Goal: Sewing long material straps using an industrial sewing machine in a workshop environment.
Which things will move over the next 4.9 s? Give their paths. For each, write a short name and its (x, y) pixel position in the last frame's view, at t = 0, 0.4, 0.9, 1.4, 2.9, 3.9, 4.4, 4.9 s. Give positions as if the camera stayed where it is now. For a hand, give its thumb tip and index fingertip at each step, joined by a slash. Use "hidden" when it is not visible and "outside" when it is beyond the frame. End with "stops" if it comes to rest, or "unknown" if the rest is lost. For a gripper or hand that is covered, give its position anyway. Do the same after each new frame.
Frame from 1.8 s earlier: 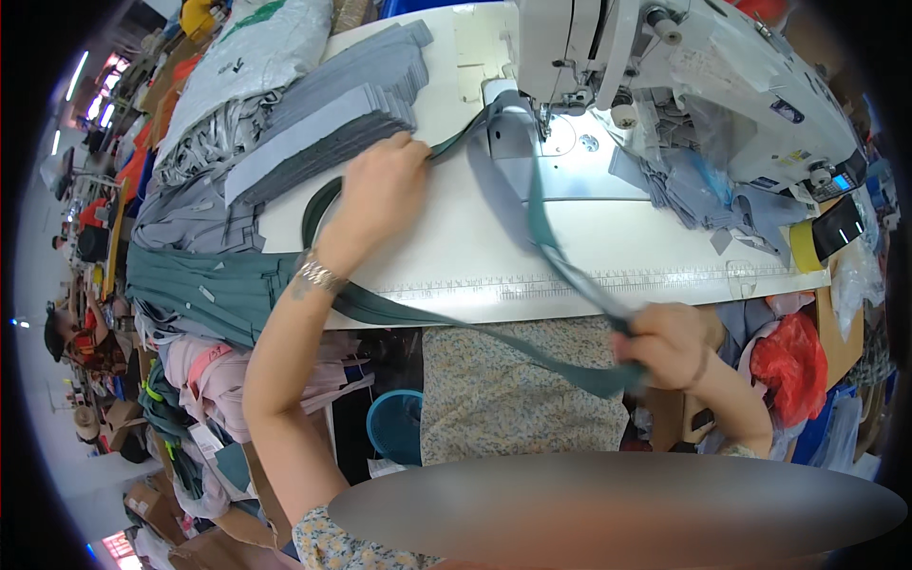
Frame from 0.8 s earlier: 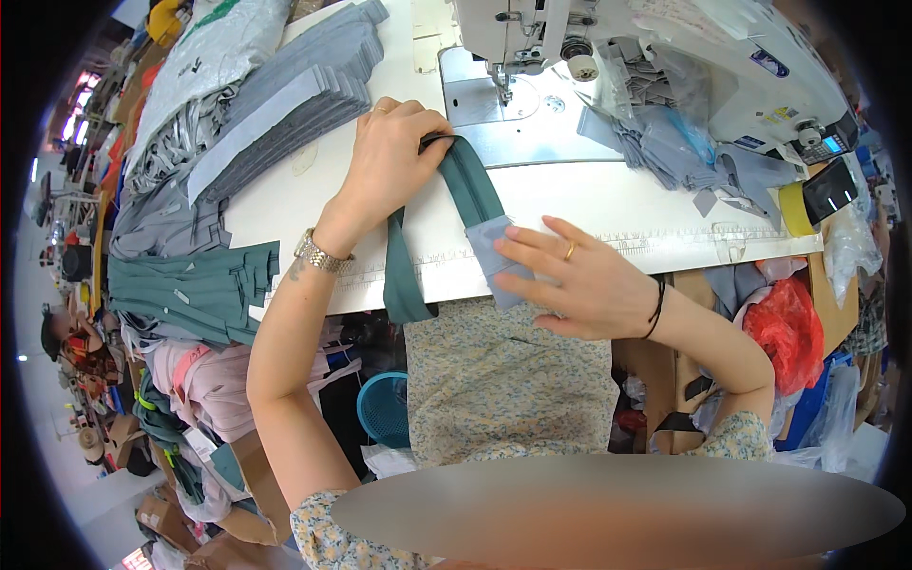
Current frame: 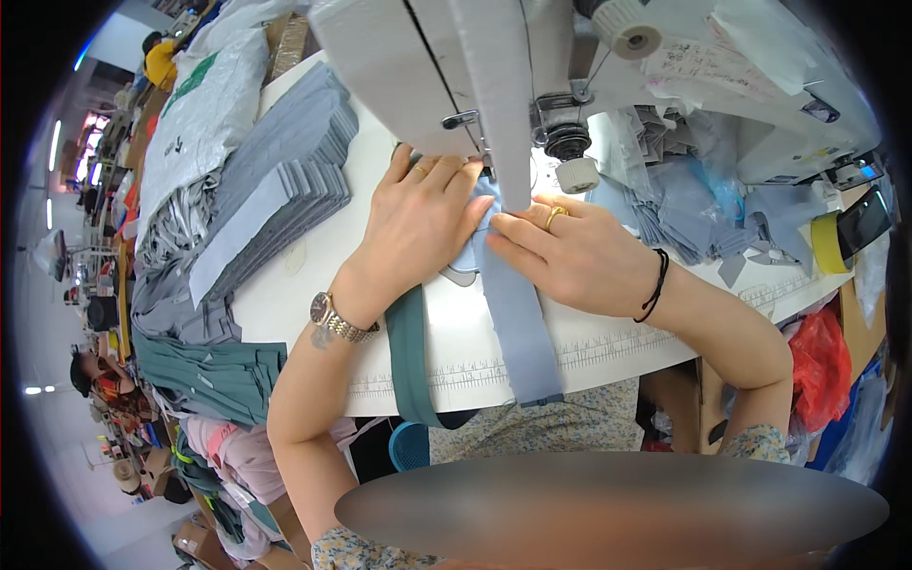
green zipper strap loop with gray fabric panel: (513, 306) (503, 295) (492, 244) (490, 204) (501, 229) (477, 224) (498, 224) (502, 225)
left hand: (482, 203)/(473, 170) (467, 188)/(462, 158) (474, 198)/(474, 170) (466, 218)/(487, 197) (488, 230)/(487, 221) (461, 220)/(467, 211) (483, 222)/(485, 215) (490, 236)/(489, 218)
right hand: (528, 256)/(512, 237) (519, 261)/(495, 228) (518, 317)/(481, 292) (519, 279)/(488, 252) (616, 242)/(603, 231) (744, 199)/(744, 189) (655, 156)/(652, 149) (710, 191)/(707, 179)

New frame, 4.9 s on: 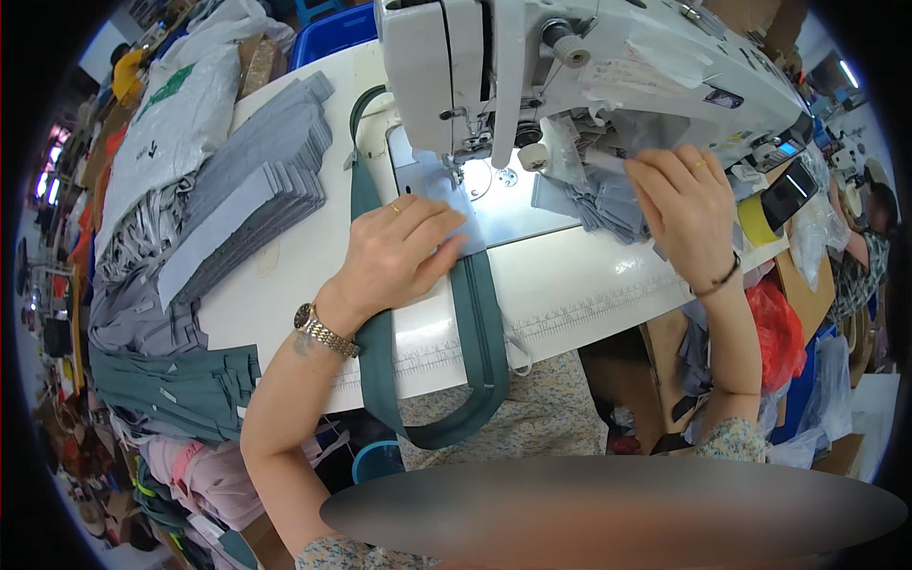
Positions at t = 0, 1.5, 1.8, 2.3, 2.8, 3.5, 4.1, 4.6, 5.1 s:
green zipper strap loop with gray fabric panel: (465, 225) (455, 244) (454, 218) (445, 212) (416, 180) (526, 295) (489, 317) (475, 291) (475, 289)
small gray fabric label: (606, 161) (459, 219) (454, 203) (429, 178) (404, 155) (477, 299) (477, 276) (455, 235) (461, 230)
left hand: (454, 236)/(454, 218) (445, 241)/(453, 210) (443, 226)/(447, 195) (424, 206)/(441, 178) (430, 211)/(422, 182) (401, 330)/(430, 295) (459, 280)/(441, 219) (459, 257)/(444, 193) (444, 259)/(456, 210)
right hand: (642, 181)/(639, 172) (493, 261)/(473, 241) (490, 255)/(464, 230) (484, 253)/(458, 221) (484, 246)/(458, 222) (627, 309)/(611, 298) (549, 402)/(548, 393) (495, 253)/(485, 240) (501, 245)/(489, 232)

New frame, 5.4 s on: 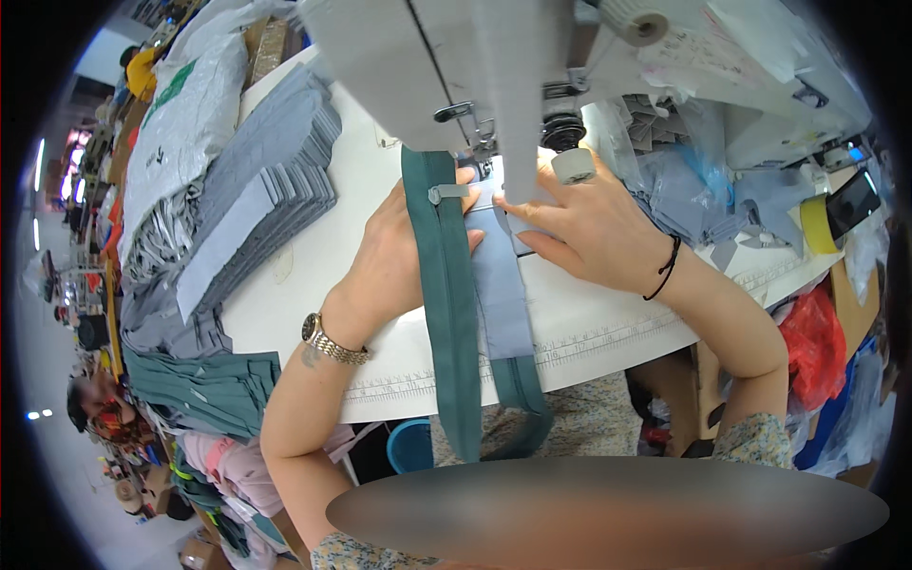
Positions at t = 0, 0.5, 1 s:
green zipper strap loop with gray fabric panel: (499, 271) (507, 269) (503, 251)
left hand: (477, 238)/(475, 190) (486, 251)/(487, 206) (495, 260)/(486, 194)

